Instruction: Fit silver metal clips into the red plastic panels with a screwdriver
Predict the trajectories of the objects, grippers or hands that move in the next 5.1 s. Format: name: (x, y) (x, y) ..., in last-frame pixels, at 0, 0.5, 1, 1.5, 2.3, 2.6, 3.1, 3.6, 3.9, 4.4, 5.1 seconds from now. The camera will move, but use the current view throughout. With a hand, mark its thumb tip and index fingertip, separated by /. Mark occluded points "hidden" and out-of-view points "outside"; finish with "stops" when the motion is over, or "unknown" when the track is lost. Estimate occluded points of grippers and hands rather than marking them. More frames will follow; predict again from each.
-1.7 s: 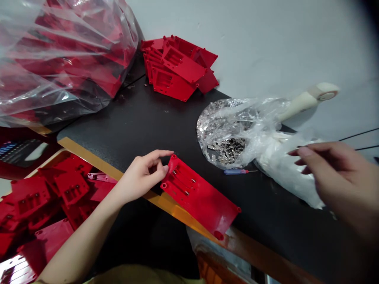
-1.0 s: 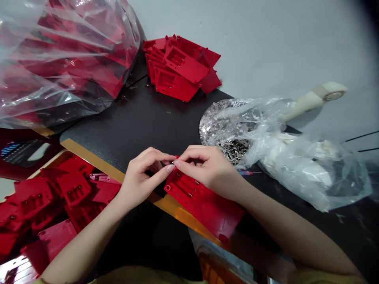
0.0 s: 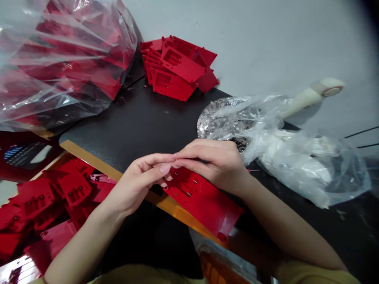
purple-handled screwdriver: (242, 170) (242, 170) (242, 170) (242, 170) (242, 170) (242, 170) (242, 170) (240, 171) (239, 171) (233, 168) (211, 158)
small silver metal clip: (174, 168) (177, 172) hidden hidden hidden hidden hidden (176, 174) (177, 179) (175, 180) (175, 181)
left hand: (173, 164)/(175, 158) (163, 169)/(163, 163) (166, 172)/(168, 175) (167, 173)/(167, 177) (167, 174)/(166, 178) (167, 174)/(166, 178) (167, 175)/(166, 179) (171, 177)/(161, 184) (171, 184)/(162, 190) (172, 186)/(160, 192) (171, 187)/(157, 192)
right hand: (176, 164)/(170, 162) (184, 172)/(179, 176) (177, 178)/(169, 184) (176, 178)/(171, 183) (174, 180)/(170, 183) (174, 179)/(171, 184) (176, 177)/(169, 178) (241, 176)/(244, 175) (242, 176)/(241, 172) unknown

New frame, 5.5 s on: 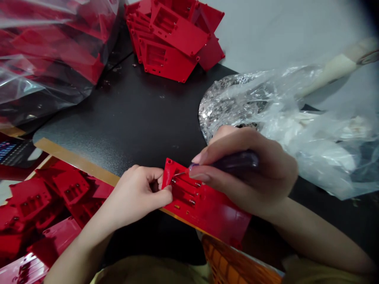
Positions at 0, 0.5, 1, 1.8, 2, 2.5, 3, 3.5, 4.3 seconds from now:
purple-handled screwdriver: (219, 166) (228, 172) (219, 175) (240, 149) (221, 153) (214, 149) (218, 161) (211, 147) (224, 140)
left hand: (168, 189)/(153, 197) (167, 189)/(151, 196) (167, 189)/(154, 194) (172, 184)/(155, 197) stops
right hand: (187, 167)/(206, 167) (194, 162)/(218, 176) (187, 169)/(206, 181) (237, 114)/(247, 136) (193, 126)/(223, 152) (187, 134)/(217, 154) (191, 144)/(217, 169) (193, 129)/(214, 149) (206, 116)/(240, 123)

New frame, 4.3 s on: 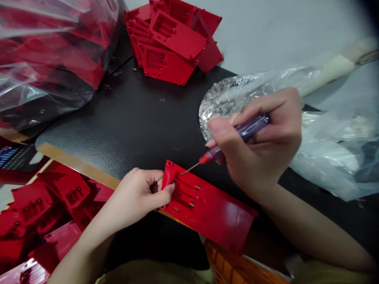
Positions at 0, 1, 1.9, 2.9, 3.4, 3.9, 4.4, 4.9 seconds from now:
purple-handled screwdriver: (225, 144) (211, 150) (214, 177) (212, 171) (205, 149) (213, 159) (215, 158) (212, 159)
right hand: (207, 120)/(241, 127) (189, 141)/(213, 142) (184, 170)/(212, 187) (188, 166)/(204, 182) (195, 132)/(212, 132) (190, 147)/(212, 153) (194, 147)/(213, 154) (191, 148)/(212, 152)

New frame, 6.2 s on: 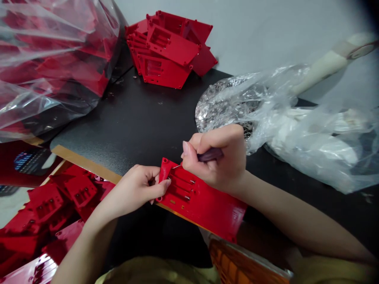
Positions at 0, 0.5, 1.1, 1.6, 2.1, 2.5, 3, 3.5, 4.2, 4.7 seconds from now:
purple-handled screwdriver: (200, 158) (200, 151) (200, 163) (187, 161) (191, 165) (191, 165) (192, 168) (192, 169) (198, 158) (193, 163)
left hand: (172, 180)/(156, 192) (170, 182)/(158, 195) (164, 186)/(152, 195) (165, 186)/(151, 194) (163, 186)/(152, 193) (163, 185)/(153, 193) (162, 187)/(154, 195) (168, 187)/(155, 195) (160, 185)/(155, 188) (162, 180)/(155, 188)
right hand: (183, 149)/(206, 159) (181, 138)/(201, 135) (170, 157)/(197, 164) (169, 162)/(180, 156) (172, 159)/(183, 162) (170, 161)/(186, 168) (171, 163)/(189, 173) (174, 160)/(183, 168) (178, 166)/(189, 161) (176, 174)/(184, 168)

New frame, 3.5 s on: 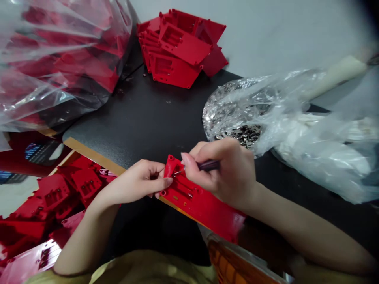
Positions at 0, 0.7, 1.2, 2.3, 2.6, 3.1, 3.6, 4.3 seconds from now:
red plastic panel: (203, 200) (208, 198) (210, 200) outside outside (113, 274) outside (163, 249)
purple-handled screwdriver: (201, 166) (208, 157) (203, 161) (219, 217) (207, 251) outside outside outside
left hand: (174, 183)/(161, 190) (166, 180)/(161, 184) (169, 176)/(161, 184) (187, 224)/(167, 219) outside outside outside outside
right hand: (183, 157)/(192, 165) (189, 163)/(199, 158) (185, 170)/(193, 165) (187, 223)/(193, 208) (175, 246)/(180, 231) (112, 280)/(107, 259) outside outside

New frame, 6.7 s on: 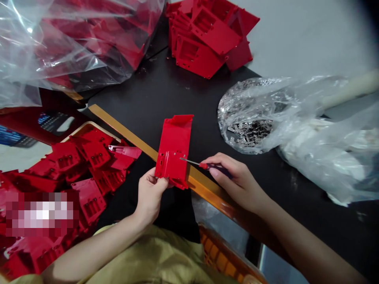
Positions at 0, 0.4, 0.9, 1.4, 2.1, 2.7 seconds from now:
purple-handled screwdriver: (207, 166) (200, 178) (187, 179) (185, 178) (187, 178) (183, 173)
left hand: (171, 177)/(172, 175) (171, 177)/(171, 174) (171, 176)/(171, 175) (171, 175)/(170, 176) (171, 170)/(170, 171) (173, 162)/(172, 166)
right hand: (209, 170)/(200, 166) (206, 178)/(191, 176) (194, 181)/(186, 179) (190, 180)/(188, 183) (191, 181)/(189, 183) (184, 172)/(194, 179)

